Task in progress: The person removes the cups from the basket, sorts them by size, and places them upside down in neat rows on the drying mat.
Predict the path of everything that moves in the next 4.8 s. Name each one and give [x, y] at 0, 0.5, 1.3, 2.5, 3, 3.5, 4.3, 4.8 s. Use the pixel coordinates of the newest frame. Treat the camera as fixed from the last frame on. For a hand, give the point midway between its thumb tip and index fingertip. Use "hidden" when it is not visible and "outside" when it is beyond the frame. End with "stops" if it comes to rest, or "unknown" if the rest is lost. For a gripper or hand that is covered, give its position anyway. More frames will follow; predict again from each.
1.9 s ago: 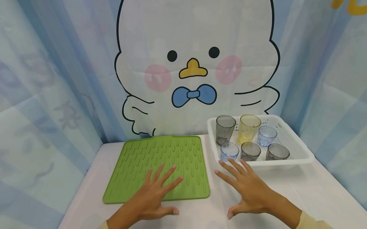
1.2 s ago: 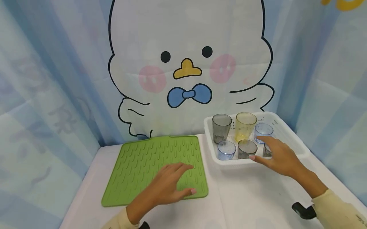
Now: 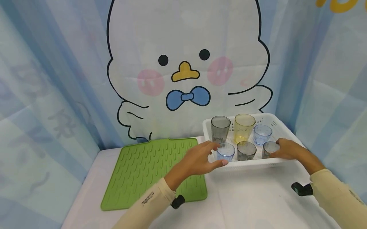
small grey cup: [271, 150] [270, 148] [262, 148] [233, 157] [226, 162] [221, 165] [213, 170] [207, 171]
left hand: [224, 154] [237, 149] [248, 145] [236, 155] [231, 160] [222, 162] [212, 172] [203, 174]
right hand: [273, 151] [271, 147] [259, 147] [243, 158] [227, 170] [227, 169] [222, 166] [216, 167]

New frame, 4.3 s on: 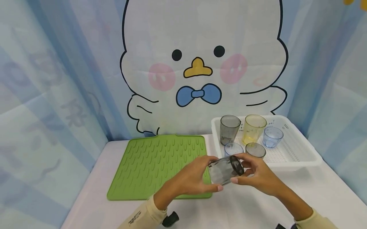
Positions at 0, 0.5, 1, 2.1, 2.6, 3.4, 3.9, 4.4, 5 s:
small grey cup: [226, 170] [221, 171] [217, 173] [212, 171] [192, 164] [163, 150] [157, 143] [154, 141] [148, 140]
left hand: [221, 171] [211, 173] [188, 187] [127, 188] [124, 189] stops
right hand: [231, 167] [225, 167] [220, 168] [214, 166] [192, 160] [162, 145] [157, 140] [154, 138] [150, 136]

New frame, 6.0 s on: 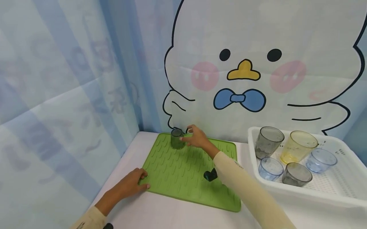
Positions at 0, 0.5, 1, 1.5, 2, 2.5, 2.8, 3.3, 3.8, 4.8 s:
small grey cup: [296, 175] [296, 175] [296, 175] [296, 175] [296, 175] [296, 175] [296, 175] [297, 174] [303, 165] [252, 181]
left hand: [150, 181] [150, 181] [152, 182] [152, 183] [152, 183] [152, 183] [152, 184] [152, 184] [156, 181] [199, 185]
right hand: [185, 132] [192, 138] [219, 149] [259, 162] [299, 158] [301, 168] [299, 172] [299, 172] [305, 162] [254, 180]

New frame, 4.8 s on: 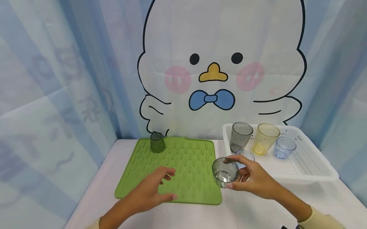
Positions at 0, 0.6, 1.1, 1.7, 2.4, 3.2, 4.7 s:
small grey cup: [225, 172] [209, 186] [203, 192] [198, 185] [202, 186] [196, 186] [198, 186]
left hand: [179, 182] [197, 188] [205, 190] [200, 183] [204, 185] [198, 183] [195, 189]
right hand: [227, 171] [210, 184] [207, 190] [200, 192] [192, 194] [197, 195] [204, 180]

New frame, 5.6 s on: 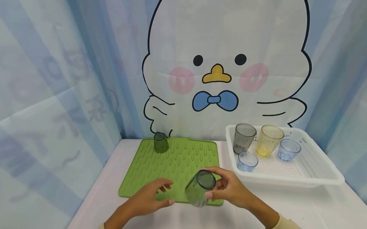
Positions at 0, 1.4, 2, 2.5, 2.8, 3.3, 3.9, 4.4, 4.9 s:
small grey cup: [200, 188] [184, 159] [180, 148] [177, 144] stops
left hand: [175, 190] [137, 187] stops
right hand: [205, 181] [185, 153] [179, 142] [178, 138] [178, 137] [177, 137] [178, 137] [180, 136] [183, 139]

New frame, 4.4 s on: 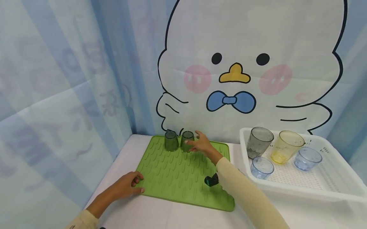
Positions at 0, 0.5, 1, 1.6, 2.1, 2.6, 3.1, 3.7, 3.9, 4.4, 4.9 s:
small blue cup: [261, 168] [261, 168] [261, 168] [261, 168] [261, 168] [263, 168] [270, 165] [273, 157] [266, 161] [242, 179] [224, 192]
left hand: [146, 184] [146, 184] [146, 185] [146, 185] [146, 185] [146, 185] [147, 185] [160, 176] [170, 176] [193, 182] [212, 193]
right hand: [191, 135] [196, 139] [214, 155] [263, 151] [262, 163] [262, 168] [268, 161] [270, 157] [265, 160] [239, 177] [222, 190]

